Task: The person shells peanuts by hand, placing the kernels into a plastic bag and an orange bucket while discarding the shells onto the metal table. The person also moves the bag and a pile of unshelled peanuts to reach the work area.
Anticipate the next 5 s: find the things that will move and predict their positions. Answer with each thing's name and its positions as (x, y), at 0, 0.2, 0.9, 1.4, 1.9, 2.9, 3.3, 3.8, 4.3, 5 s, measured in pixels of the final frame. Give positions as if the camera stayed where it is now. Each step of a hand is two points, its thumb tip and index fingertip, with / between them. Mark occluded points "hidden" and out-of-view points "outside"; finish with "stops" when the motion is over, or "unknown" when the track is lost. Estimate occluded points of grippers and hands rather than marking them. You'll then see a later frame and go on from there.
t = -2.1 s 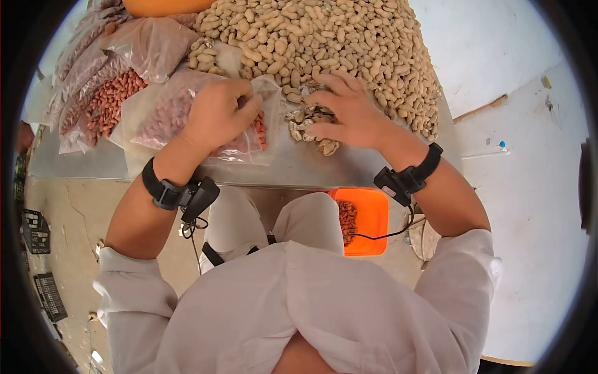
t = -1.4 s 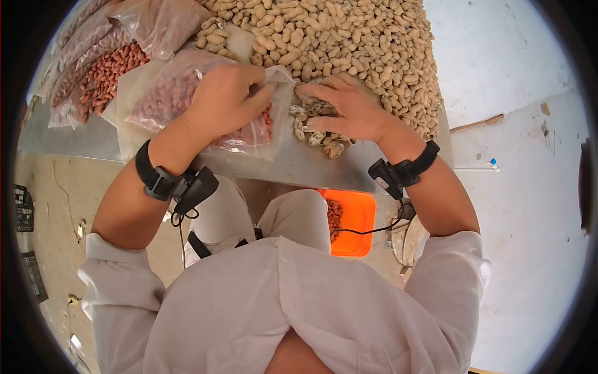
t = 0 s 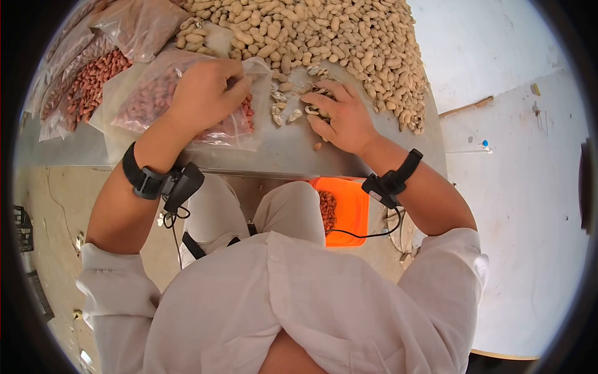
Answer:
handful of empty peanut shells: (318, 106) (323, 103) (342, 97) (445, 151) (379, 213) hidden hidden hidden hidden hidden
right hand: (315, 118)/(309, 100) (319, 114)/(314, 96) (335, 101)/(333, 87) (435, 148)/(434, 137) (375, 214)/(378, 207) (383, 121)/(374, 102) (373, 83)/(370, 80) (370, 87)/(373, 83) (356, 87)/(359, 86) (347, 85)/(351, 77)

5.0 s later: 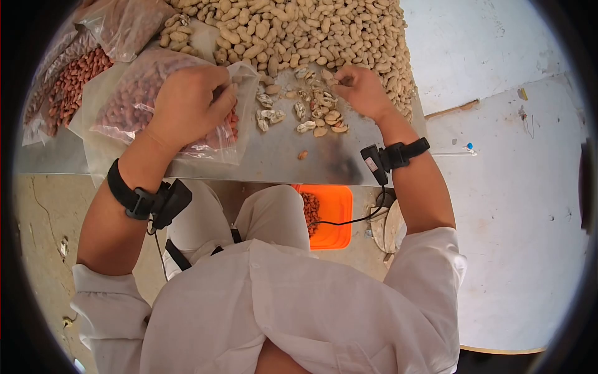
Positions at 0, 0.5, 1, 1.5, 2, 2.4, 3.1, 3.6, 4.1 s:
handful of empty peanut shells: (310, 112) (310, 112) (298, 114) (305, 122) (314, 118) (308, 114) (315, 129) (321, 132) (347, 138)
right hand: (336, 89)/(340, 81) (320, 71)/(313, 64) (301, 105)/(290, 94) (298, 131)/(294, 119) (299, 94)/(299, 78) (293, 113)/(291, 95) (303, 147)/(305, 106) (312, 138)/(313, 121) (341, 139)/(343, 129)

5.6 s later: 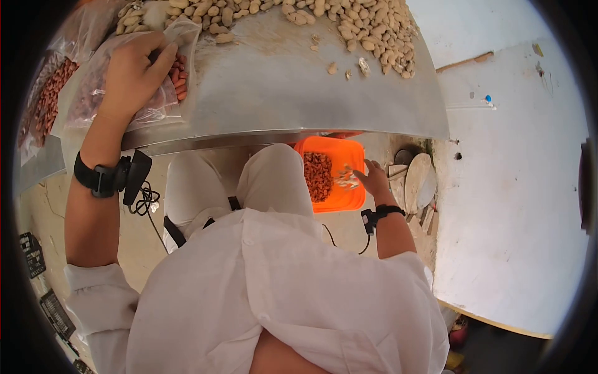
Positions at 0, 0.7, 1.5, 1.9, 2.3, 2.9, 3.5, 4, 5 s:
peanut pod: hidden hidden hidden hidden hidden (349, 27) outside outside outside
left hand: (172, 47)/(163, 52) (164, 48)/(158, 53) (167, 47)/(159, 53) (170, 48)/(160, 52) outside outside outside outside (272, 2)/(273, 4)
right hand: (360, 169)/(368, 162) (341, 80)/(347, 53) (364, 104)/(366, 100) (377, 184)/(380, 174) (372, 135)/(371, 125) (361, 38)/(355, 32) outside outside outside

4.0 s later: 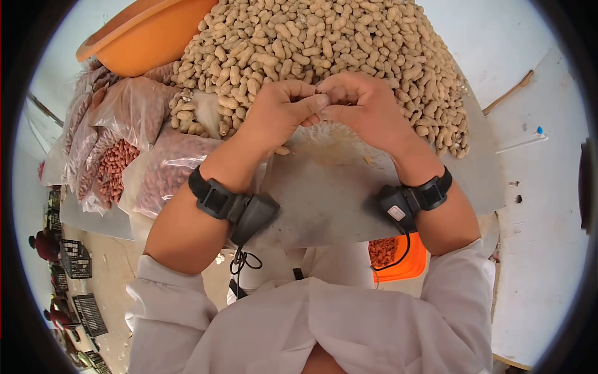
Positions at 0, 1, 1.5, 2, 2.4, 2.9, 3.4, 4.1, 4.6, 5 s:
peanut pod: (320, 96) (336, 94) (317, 96) (333, 93) (321, 88) (327, 85) (326, 88) (330, 80) (316, 89) (325, 92)
left hand: (324, 98)/(323, 104) (319, 111)/(320, 109) (308, 92)/(323, 107) (315, 90)/(324, 101) (322, 99)/(320, 96) (326, 102)/(327, 102) (323, 106)/(321, 106) (313, 97)/(318, 100) (309, 95)/(314, 101) (310, 88)/(315, 103)
right hand: (325, 109)/(323, 97) (342, 96)/(338, 77) (329, 105)/(332, 99) (343, 85)/(341, 88) (333, 100)/(329, 88) (334, 106)/(335, 88) (332, 110)/(330, 98) (339, 99)/(337, 86) (330, 111)/(327, 99) (332, 109)/(330, 93)

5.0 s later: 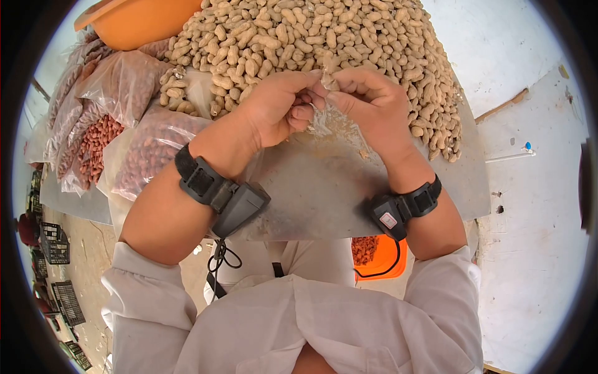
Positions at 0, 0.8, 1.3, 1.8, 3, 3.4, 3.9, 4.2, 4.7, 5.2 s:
peanut pod: (329, 79) (299, 124) (331, 132) hidden (328, 135) stops
peanut pod: hidden hidden hidden hidden (319, 80) (315, 71) (334, 61) (333, 65) (330, 72) (336, 68)
left hand: (314, 74)/(318, 89) (256, 39)/(271, 46) (252, 38)/(269, 45) (246, 36)/(263, 43) (274, 45)/(291, 55) (293, 55)/(300, 63) (321, 70)/(326, 63) (319, 71)/(319, 63) (323, 76)/(324, 69) (318, 71)/(321, 72)
right hand: (336, 97)/(336, 80) (322, 121)/(311, 111) (318, 145)/(317, 138) (280, 135)/(266, 119) (327, 91)/(317, 79) (325, 75)/(319, 69) (338, 65)/(334, 47) (336, 66)/(325, 61) (335, 74)/(327, 75) (337, 69)/(332, 63)

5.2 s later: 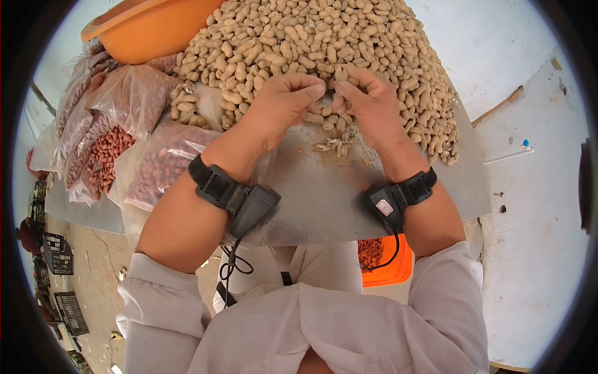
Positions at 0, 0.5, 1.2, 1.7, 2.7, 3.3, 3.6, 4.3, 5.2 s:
peanut pod: (338, 82) (323, 86) (330, 81) (311, 98) (317, 101) (324, 118) (314, 155) stops
peanut pod: (314, 118) (314, 118) (314, 118) hidden hidden hidden (312, 116) (334, 86) (332, 88)
left hand: (323, 86)/(325, 86) (326, 85)/(325, 97) (309, 77)/(322, 84) (303, 87)/(311, 94) (305, 88)/(308, 95) (295, 80)/(308, 77) (293, 75)/(306, 74) (329, 92)/(330, 90) (326, 90)/(326, 83)
right hand: (339, 84)/(335, 78) (327, 97)/(321, 81) (335, 88)/(333, 74) (326, 98)/(322, 90) (325, 106)/(318, 95) (331, 114)/(325, 107) (322, 121)/(321, 112) (337, 93)/(332, 79) (335, 88)/(330, 88)

